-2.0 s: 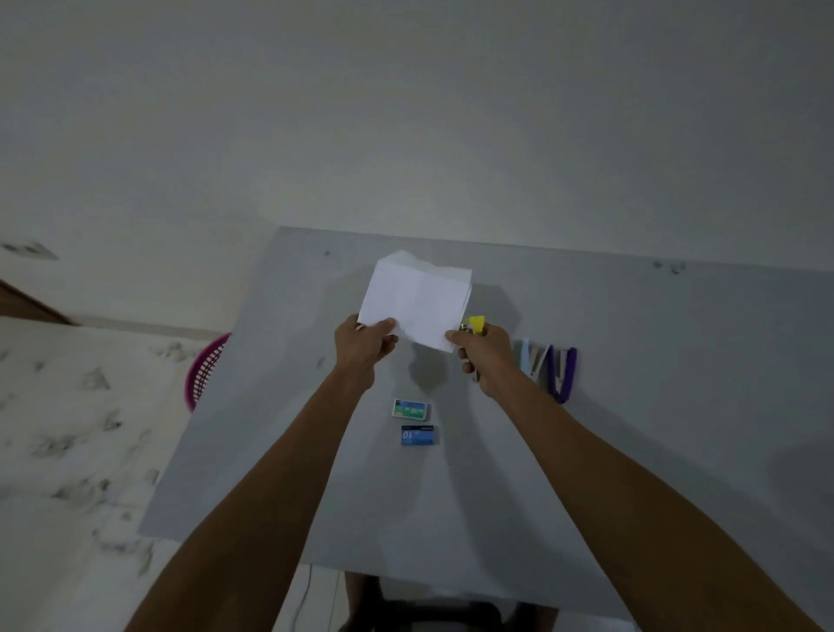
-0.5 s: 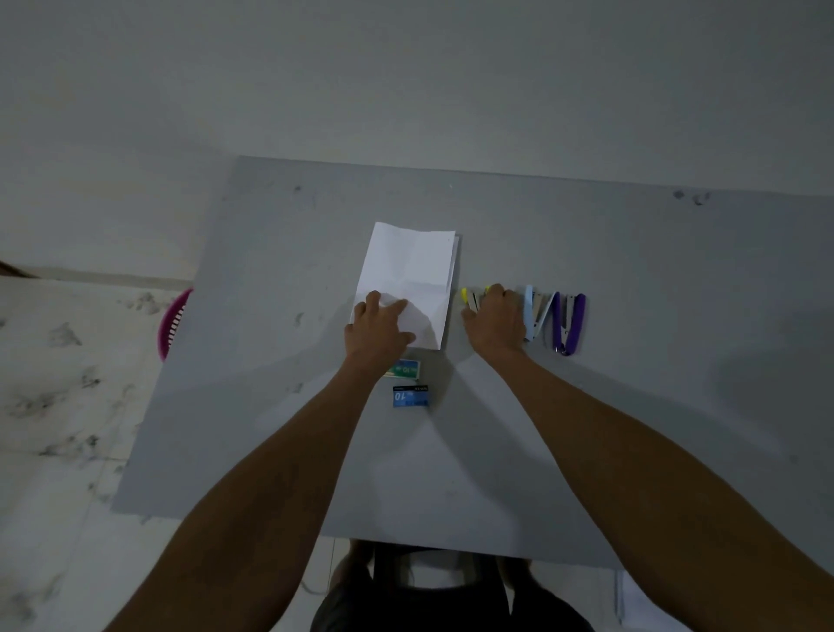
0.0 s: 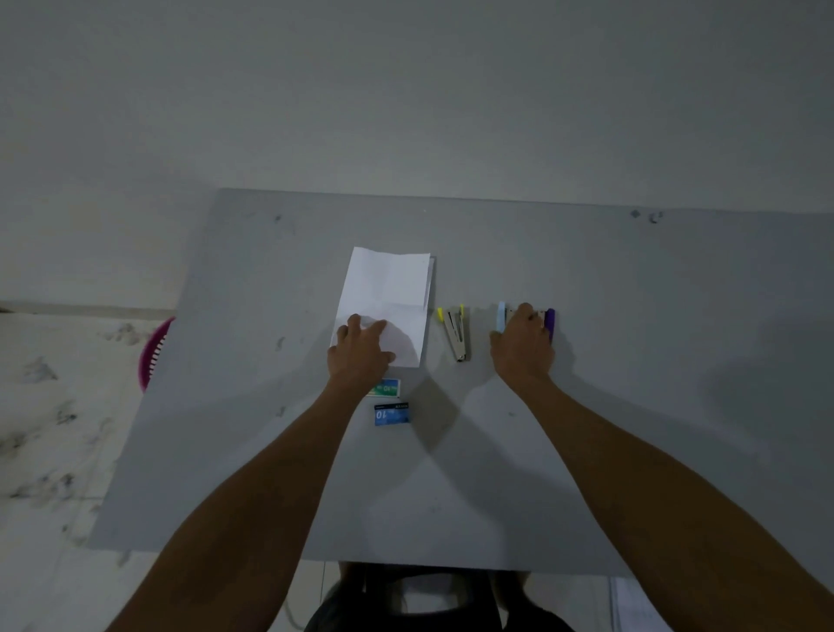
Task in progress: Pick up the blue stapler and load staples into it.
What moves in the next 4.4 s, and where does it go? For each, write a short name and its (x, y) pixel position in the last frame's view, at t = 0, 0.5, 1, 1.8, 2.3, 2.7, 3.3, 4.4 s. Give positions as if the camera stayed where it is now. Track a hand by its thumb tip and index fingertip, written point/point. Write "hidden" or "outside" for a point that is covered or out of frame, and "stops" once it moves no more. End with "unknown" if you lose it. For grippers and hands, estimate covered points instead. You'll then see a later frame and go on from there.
light blue stapler: (508, 319) (489, 311) (505, 335) (496, 308) (516, 323) (513, 331) (511, 332) (494, 341)
left hand: (391, 352)/(381, 321) (444, 317)/(441, 324) (504, 317)/(494, 309) (454, 308)/(460, 292) (509, 336)/(511, 306) (496, 334)/(510, 307) (492, 337)/(507, 318) (481, 345)/(479, 328)
right hand: (494, 334)/(520, 320) (488, 329)/(514, 305) (536, 303)/(531, 286) (540, 311)/(543, 302) (536, 308)/(529, 298) (525, 321)/(518, 310) (522, 325)/(517, 314) (541, 328)/(526, 302)

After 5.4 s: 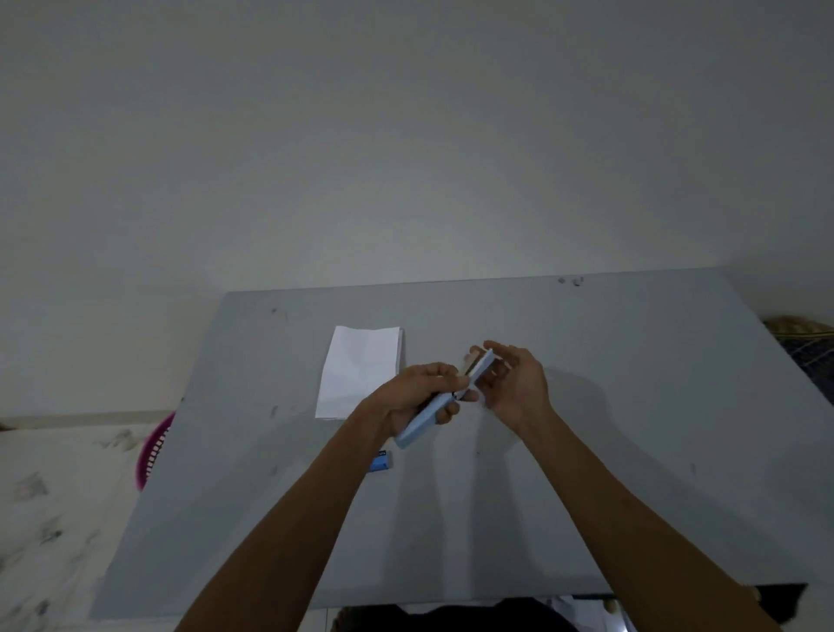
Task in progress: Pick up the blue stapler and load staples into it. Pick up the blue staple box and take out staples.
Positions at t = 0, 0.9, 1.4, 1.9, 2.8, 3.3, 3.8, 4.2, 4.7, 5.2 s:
light blue stapler: (447, 396) (449, 407) (451, 411) (449, 419) (443, 445) stops
blue staple box: (379, 461) (379, 461) (379, 461) (379, 461) (379, 461) (372, 460) (375, 447) (401, 374) (409, 355) (406, 356)
left hand: (467, 383)/(466, 385) (472, 390)/(458, 390) (458, 424)/(454, 411) (452, 429)/(455, 413) (418, 458)/(413, 457) (377, 465)/(370, 445) (374, 450)/(369, 436) (409, 375)/(396, 359) (411, 356)/(403, 358) (407, 356)/(407, 359)
right hand: (499, 349)/(482, 350) (498, 407)/(500, 407) (520, 439)/(529, 436) (484, 397)/(481, 409) (475, 419)/(471, 418) (478, 407)/(470, 407) (441, 397)/(436, 397) (419, 376)/(416, 363) (434, 353)/(429, 345) (433, 351)/(432, 345)

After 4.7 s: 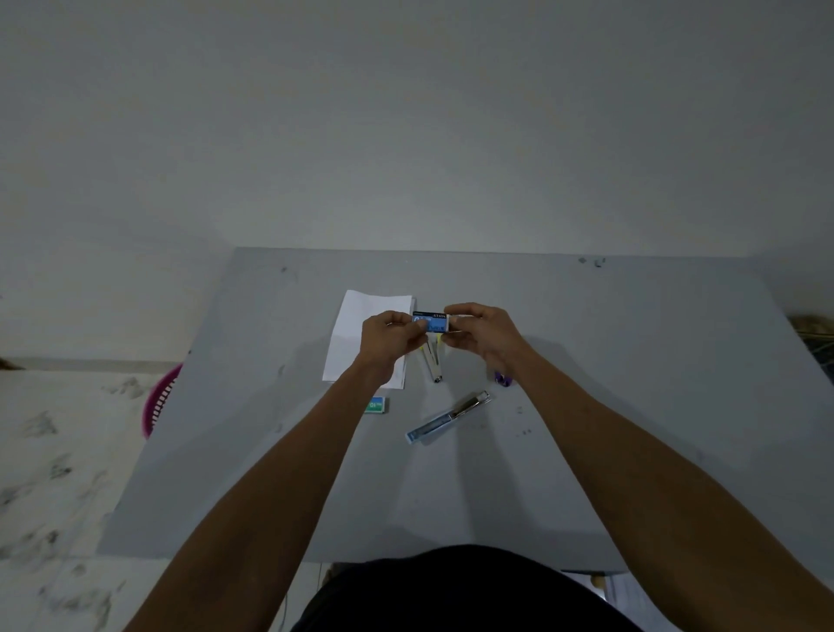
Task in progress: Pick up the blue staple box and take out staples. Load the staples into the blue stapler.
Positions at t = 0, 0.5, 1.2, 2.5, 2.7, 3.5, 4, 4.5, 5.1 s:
blue staple box: (431, 322) (428, 321) (423, 323) (428, 330) (428, 328) (432, 324) (427, 330) (389, 378) (367, 433)
strip of staples: hidden hidden hidden (466, 316) (467, 321) hidden hidden (430, 371) (454, 388)
left hand: (425, 325)/(417, 326) (421, 325)/(421, 328) (418, 327)/(414, 331) (421, 331)/(417, 335) (421, 330)/(418, 333) (423, 327)/(420, 329) (427, 333)/(415, 318) (392, 393)/(385, 372) (363, 437)/(362, 423)
right hand: (449, 324)/(445, 315) (448, 322)/(447, 315) (445, 332)/(444, 323) (460, 317)/(460, 318) (471, 315)/(471, 315) (460, 320)/(457, 320) (448, 327)/(449, 328) (446, 378)/(434, 366) (453, 379)/(458, 384)

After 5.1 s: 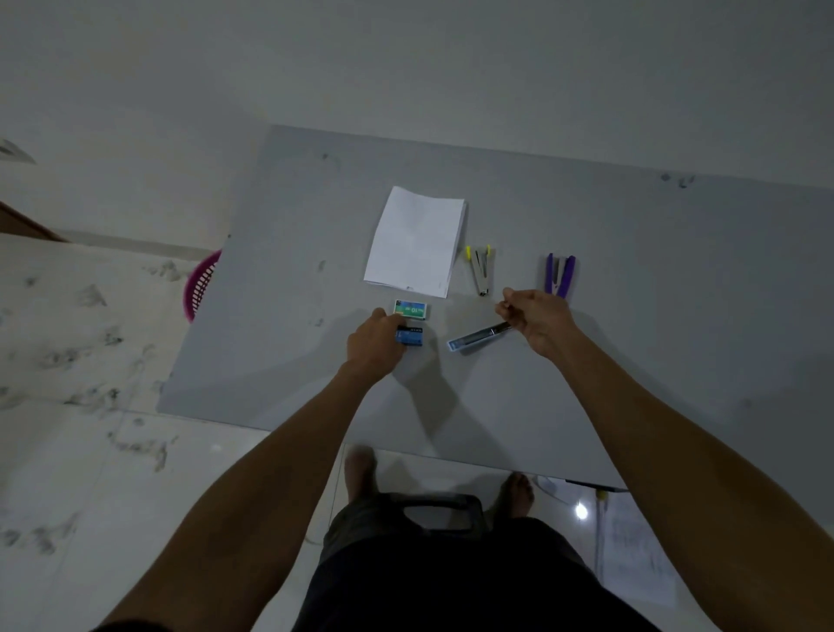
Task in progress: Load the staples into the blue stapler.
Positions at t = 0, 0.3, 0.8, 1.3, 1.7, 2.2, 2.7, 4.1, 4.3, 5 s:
light blue stapler: (480, 336) (480, 336) (503, 325) (519, 316) (523, 280) (514, 270) (513, 267) (519, 272) stops
strip of staples: (503, 302) (517, 298) (563, 293) (568, 305) (558, 272) (540, 260) (543, 262) hidden hidden hidden
left hand: (402, 341)/(401, 327) (413, 348)/(403, 318) (493, 332)/(487, 315) (510, 323)/(521, 306) (509, 295)/(537, 271) (505, 284)/(527, 263) (501, 276)/(515, 262) (511, 284)/(524, 269) (511, 286)/(523, 270) (505, 287)/(502, 265)
right hand: (503, 293)/(508, 299) (515, 288)/(523, 293) (565, 286)/(573, 292) (573, 304)/(568, 299) (560, 274)/(558, 269) (546, 263)/(542, 257) (551, 262)/(546, 261) (543, 270)/(540, 260) (545, 277)/(543, 271) (570, 259)/(557, 261)

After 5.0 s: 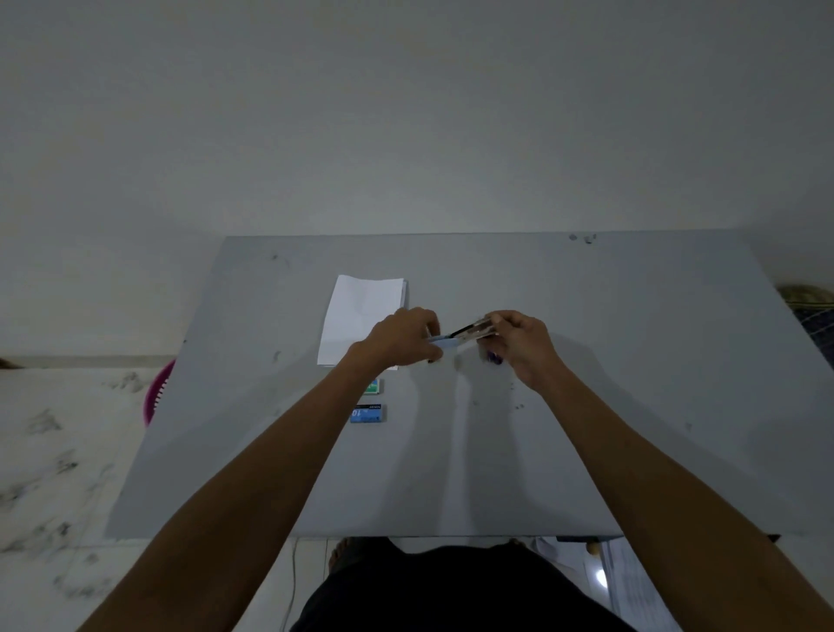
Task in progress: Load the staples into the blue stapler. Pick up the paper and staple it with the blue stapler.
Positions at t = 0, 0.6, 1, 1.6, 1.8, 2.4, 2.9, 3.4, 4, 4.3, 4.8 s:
white folded paper: (362, 317) (362, 317) (362, 317) (369, 321) (371, 311) (403, 191) (425, 212) (431, 241) (433, 256) (432, 261) (446, 231)
light blue stapler: (457, 335) (452, 321) (448, 340) (423, 338) (431, 331) (473, 255) (497, 274) (502, 222) (471, 213) (494, 206) (531, 224)
left hand: (441, 353)/(436, 333) (455, 322)/(444, 312) (400, 326)/(393, 319) (334, 324)/(337, 327) (335, 298)/(341, 299) (376, 203)/(372, 216) (393, 207)/(390, 202) (405, 214)/(404, 210) (427, 228)/(429, 227) (412, 211)/(404, 214) (423, 243)/(419, 250)
right hand: (493, 320)/(483, 323) (470, 304)/(453, 309) (443, 316)/(444, 320) (403, 315)/(404, 324) (415, 312)/(414, 319) (444, 221)/(451, 232) (468, 244)/(472, 256) (475, 210)/(480, 197) (442, 220)/(447, 221) (464, 214)/(472, 221) (498, 197)/(503, 208)

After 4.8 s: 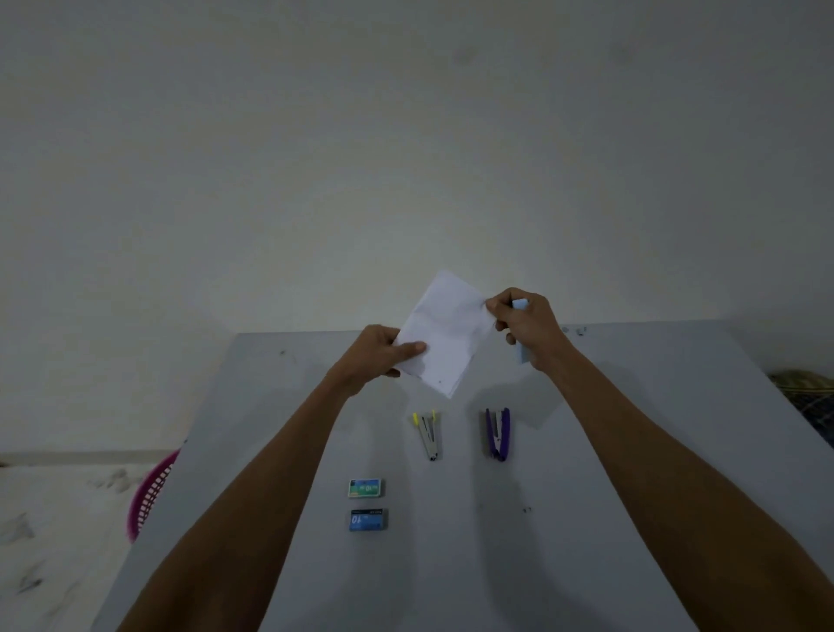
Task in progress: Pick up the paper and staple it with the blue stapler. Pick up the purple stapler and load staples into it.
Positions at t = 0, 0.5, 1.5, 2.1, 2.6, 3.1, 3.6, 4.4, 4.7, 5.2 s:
white folded paper: (444, 334) (453, 323) (444, 312) (450, 316) (454, 319) (447, 331) (437, 327) (383, 397) (377, 415) (376, 420)
light blue stapler: (521, 328) (527, 345) (470, 377) (466, 378) (464, 379) (467, 389) (467, 386) (444, 426) (452, 422) (452, 427)
left hand: (424, 347)/(420, 352) (432, 349)/(432, 353) (432, 351)/(428, 347) (439, 360)/(435, 353) (433, 355)/(433, 353) (434, 363)/(433, 359) (413, 353)/(414, 350) (365, 426)/(362, 425) (360, 441)/(353, 443) (359, 447)/(351, 446)
right hand: (490, 304)/(495, 314) (502, 312)/(510, 320) (463, 345)/(442, 360) (456, 346)/(442, 366) (453, 349)/(443, 367) (453, 357)/(448, 374) (453, 351)/(447, 368) (426, 403)/(426, 415) (446, 416)/(456, 430) (447, 433)/(465, 426)

